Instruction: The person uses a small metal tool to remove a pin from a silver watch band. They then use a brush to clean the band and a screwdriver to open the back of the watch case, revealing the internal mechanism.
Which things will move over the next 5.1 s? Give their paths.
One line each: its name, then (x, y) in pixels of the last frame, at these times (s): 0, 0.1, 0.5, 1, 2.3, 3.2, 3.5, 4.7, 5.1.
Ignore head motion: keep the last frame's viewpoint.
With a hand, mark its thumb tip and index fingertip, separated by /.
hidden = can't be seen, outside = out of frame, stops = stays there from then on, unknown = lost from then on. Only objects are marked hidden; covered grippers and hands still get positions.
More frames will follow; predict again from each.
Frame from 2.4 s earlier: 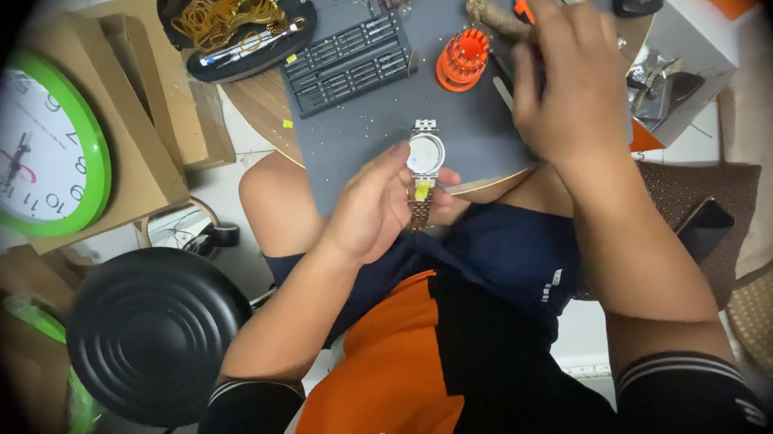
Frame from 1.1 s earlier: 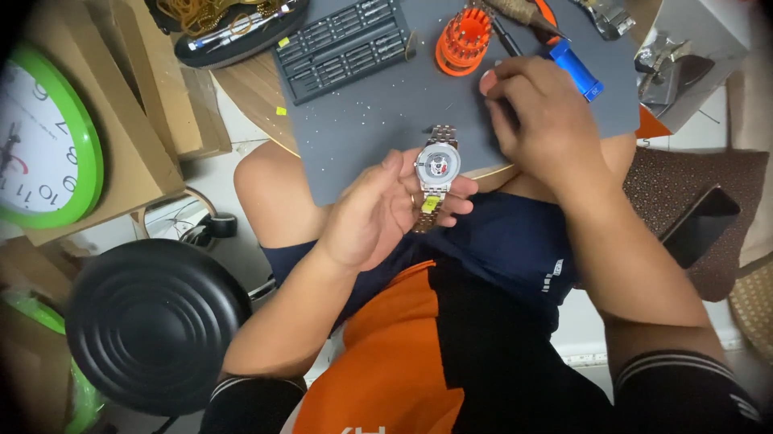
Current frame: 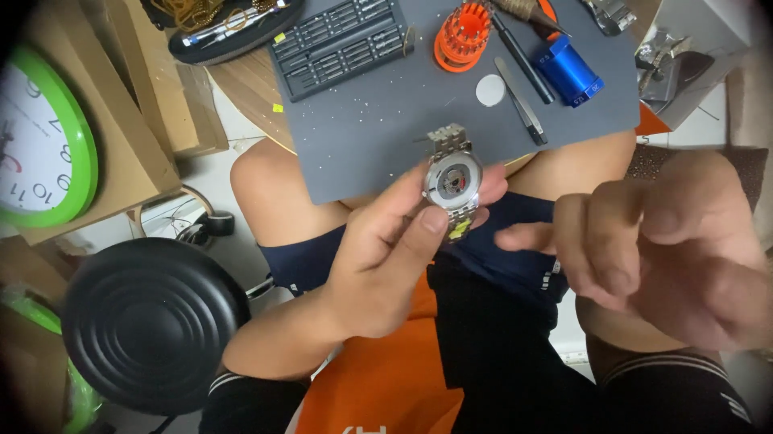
silver wristwatch with metal band: (453, 182) (453, 183) (410, 162) (403, 166) (450, 197) (445, 192) (445, 190) (377, 177) (391, 176)
metal tweezers: (519, 101) (519, 101) (519, 101) (520, 72) (576, 294) (534, 292) (528, 292) (508, 79) (513, 89)
dark gray precision screwdriver: (522, 58) (522, 58) (522, 58) (522, 58) (522, 58) (522, 58) (522, 58) (522, 58) (509, 16)
left hand: (438, 214)/(477, 168) (439, 216)/(477, 166) (398, 186)/(423, 149) (394, 183)/(416, 150) (427, 228)/(460, 179) (432, 222)/(467, 175) (433, 219)/(473, 176) (364, 197)/(385, 154) (379, 194)/(401, 157)
right hand: (698, 274)/(654, 240) (707, 258)/(644, 227) (569, 62)/(564, 41) (521, 103)/(543, 83) (508, 284)/(544, 243) (483, 270)/(498, 245) (478, 267)/(494, 246) (510, 96)/(536, 85) (530, 62)/(524, 36)

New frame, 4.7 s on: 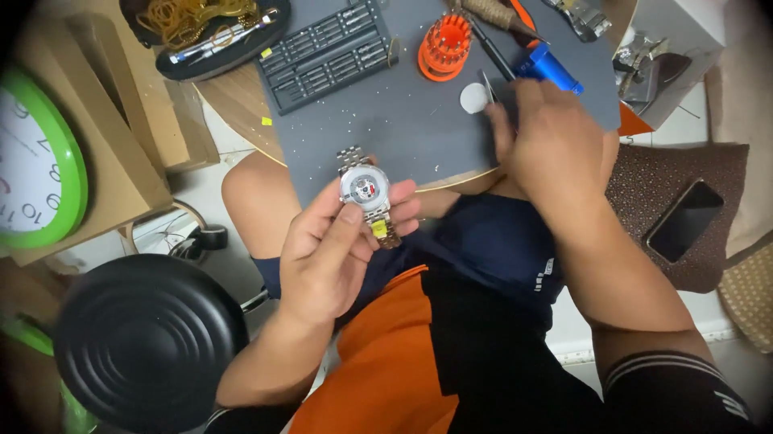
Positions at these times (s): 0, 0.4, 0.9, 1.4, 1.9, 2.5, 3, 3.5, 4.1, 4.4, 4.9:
silver wristwatch with metal band: (365, 189) (379, 188) (385, 182) (417, 188) (424, 205) (429, 214) (428, 215) (426, 217) stops
metal tweezers: (489, 90) (493, 102) (500, 120) stops
dark gray precision screwdriver: (490, 49) (480, 35) (543, 178) (598, 218) (567, 294) (567, 297) (560, 299) (559, 291) (552, 300) stops
left hand: (353, 210)/(373, 166) (368, 206)/(388, 169) (370, 200)/(394, 164) (400, 215)/(428, 162) (408, 231)/(447, 183) (417, 239)/(457, 195) (413, 243)/(459, 196) (413, 241)/(463, 196) (414, 245)/(458, 198) (417, 244)/(463, 201) (416, 248)/(461, 205)
right hand: (494, 106)/(518, 94) (512, 72)/(504, 48) (544, 170)/(556, 155) (577, 224)/(532, 203) (495, 275)/(487, 231) (495, 275)/(489, 233) (492, 272)/(483, 236) (496, 267)/(483, 237) (495, 275)/(483, 242) stops

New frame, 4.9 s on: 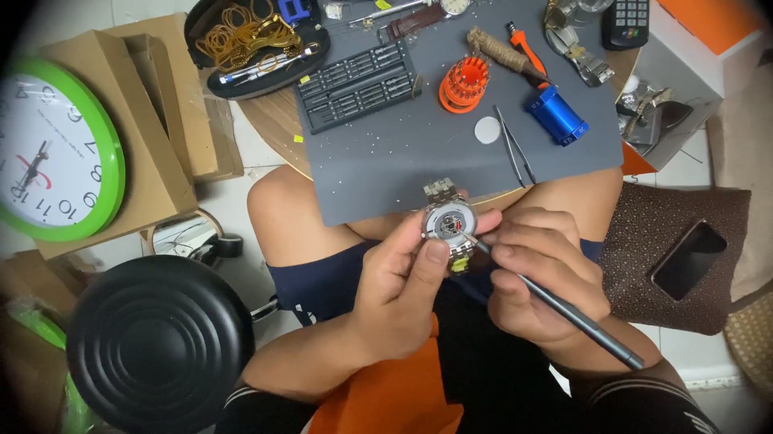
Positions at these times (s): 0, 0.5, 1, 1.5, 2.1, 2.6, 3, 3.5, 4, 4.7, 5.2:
dark gray precision screwdriver: (557, 303) (527, 307) (524, 301) (536, 306) (522, 309) (515, 303) (513, 300) (515, 296) (523, 297) (517, 291) (515, 292)
left hand: (440, 243)/(479, 213) (434, 239)/(459, 197) (438, 240)/(463, 201) (439, 241)/(469, 203) (437, 244)/(461, 200) (434, 238)/(457, 195) (432, 238)/(456, 199) (431, 239)/(458, 199) (435, 243)/(467, 208) stops
right hand: (503, 280)/(496, 253) (481, 280)/(482, 255) (481, 281)/(485, 253) (491, 284)/(489, 257) (477, 281)/(482, 258) (474, 275)/(476, 251) (471, 274)/(475, 251) (475, 274)/(477, 250) (488, 280)/(484, 256) (481, 279)/(482, 254) (479, 282)/(481, 260)

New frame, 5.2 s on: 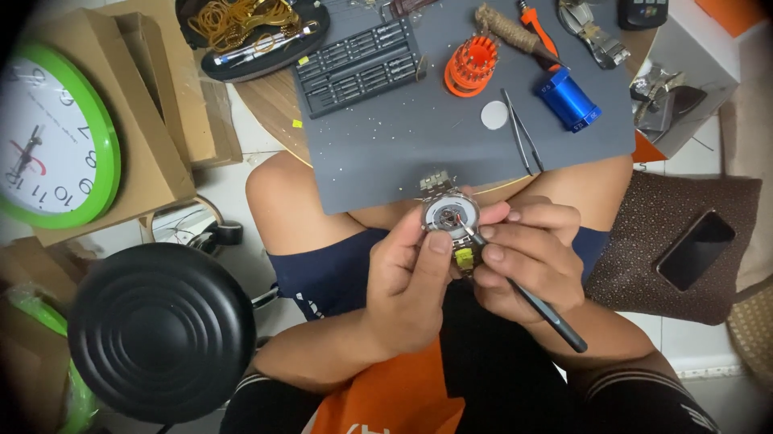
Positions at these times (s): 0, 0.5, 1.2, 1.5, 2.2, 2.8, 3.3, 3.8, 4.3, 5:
silver wristwatch with metal band: (451, 216) (452, 214) (453, 214) (455, 214) (448, 213) (440, 211) (444, 217) (446, 220) (450, 215) (448, 199)
dark gray precision screwdriver: (523, 287) (526, 288) (534, 290) (537, 289) (513, 295) (500, 302) (506, 299) (509, 298) (520, 287) (618, 250)
left hand: (440, 233)/(472, 199) (442, 233)/(473, 203) (442, 235)/(469, 194) (443, 233)/(472, 195) (445, 229)/(470, 198) (450, 215)/(467, 202) (443, 225)/(467, 206) (449, 226)/(474, 208) (452, 221)/(474, 202) (426, 213)/(459, 175)
right hand: (485, 276)/(488, 253) (488, 278)/(489, 254) (493, 270)/(491, 249) (496, 272)/(493, 250) (473, 269)/(479, 253) (464, 273)/(462, 253) (465, 272)/(471, 258) (471, 275)/(477, 263) (481, 271)/(482, 259) (604, 232)/(550, 210)

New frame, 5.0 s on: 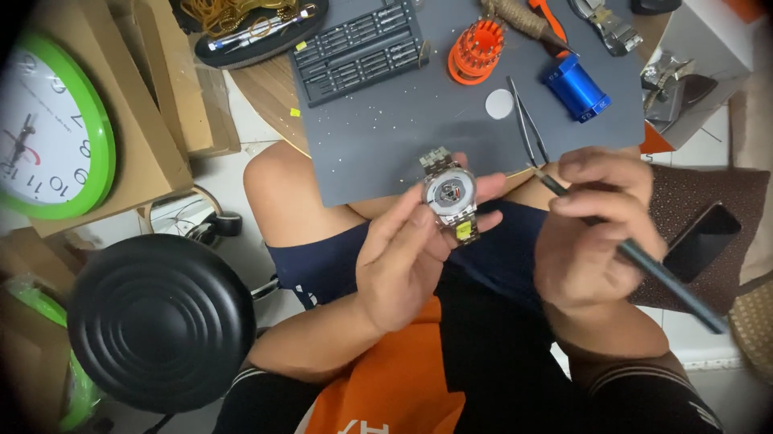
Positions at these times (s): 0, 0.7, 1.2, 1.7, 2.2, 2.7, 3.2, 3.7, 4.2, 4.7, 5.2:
silver wristwatch with metal band: (451, 193) (461, 194) (461, 194) (463, 193) (474, 200) (480, 207) (461, 194) stops
dark gray precision screwdriver: (628, 248) (580, 247) (553, 245) (557, 216) (551, 222) (544, 232) (528, 223) (535, 226) (535, 229) (524, 226) (535, 230)
left hand: (427, 207)/(462, 167) (442, 222)/(466, 163) (459, 233)/(474, 184) (467, 230)/(481, 180) (469, 235)/(493, 190) (462, 240)/(480, 213) (450, 218)/(462, 185) (448, 210)/(463, 158) (460, 222)/(477, 175) (453, 216)/(467, 165) (455, 215)/(469, 164)
right hand: (615, 229)/(557, 205) (503, 239)/(547, 218) (481, 228)/(534, 215) (484, 202)/(532, 186) (489, 206)/(531, 197) (485, 213)/(530, 212) (480, 204)/(517, 205) (473, 207)/(520, 205) (481, 204)/(520, 207) (485, 200)/(519, 210) (477, 206)/(525, 209)

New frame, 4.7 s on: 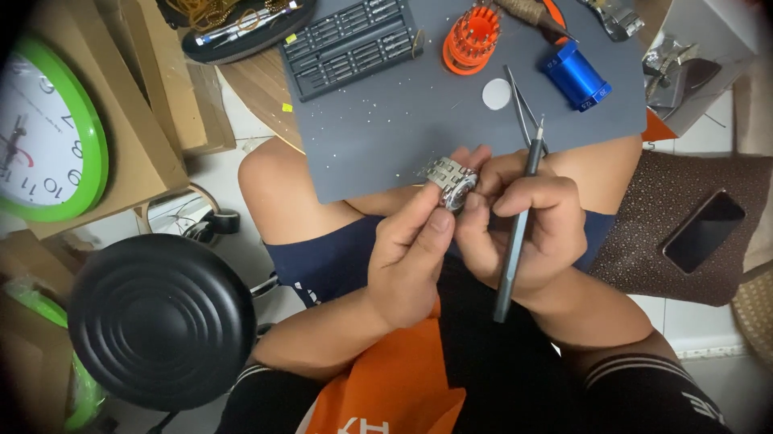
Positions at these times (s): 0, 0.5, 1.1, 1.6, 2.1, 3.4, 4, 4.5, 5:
silver wristwatch with metal band: (454, 187) (453, 187) (456, 191) (428, 165) (432, 169) (457, 184) stops
metal tweezers: (523, 106) (523, 106) (523, 106) (523, 106) (523, 106) (568, 229) (548, 245) (542, 249) (541, 246)
dark gray precision screwdriver: (521, 222) (532, 226) (520, 233) (568, 143) (517, 44) stops
left hand: (448, 212)/(462, 159) (449, 212)/(463, 158) (453, 224)/(471, 165) (407, 179)/(423, 128) (416, 184)/(433, 139) (452, 212)/(451, 142) stops
right hand: (480, 196)/(515, 205) (472, 201)/(521, 205) (474, 204)/(510, 219) (558, 96)/(549, 120) unknown

